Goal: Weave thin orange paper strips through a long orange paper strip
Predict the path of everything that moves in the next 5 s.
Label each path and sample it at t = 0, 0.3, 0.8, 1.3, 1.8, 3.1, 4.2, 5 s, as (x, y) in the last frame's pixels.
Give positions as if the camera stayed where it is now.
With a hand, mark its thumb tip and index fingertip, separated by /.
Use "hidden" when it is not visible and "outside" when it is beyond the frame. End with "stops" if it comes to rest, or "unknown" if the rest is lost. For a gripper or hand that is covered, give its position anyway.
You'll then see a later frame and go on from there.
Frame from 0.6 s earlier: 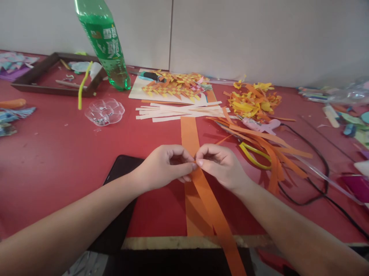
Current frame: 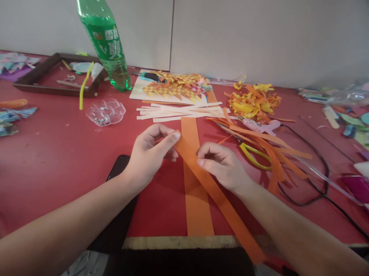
long orange paper strip: (216, 192) (208, 178) (195, 164) (187, 153) (176, 140) (212, 183) (220, 214) (223, 214)
left hand: (180, 133)/(173, 139) (185, 135)/(177, 137) (186, 134)/(181, 140) (200, 156)/(191, 156) (187, 137)/(181, 142) (202, 156)/(194, 159) (202, 167)/(194, 165) (202, 168)/(193, 167)
right hand: (198, 160)/(203, 163) (199, 158)/(203, 161) (198, 161)/(203, 163) (197, 159)/(203, 163) (198, 160)/(203, 163) (203, 155)/(213, 164) (198, 159)/(201, 161) (197, 160)/(200, 162)

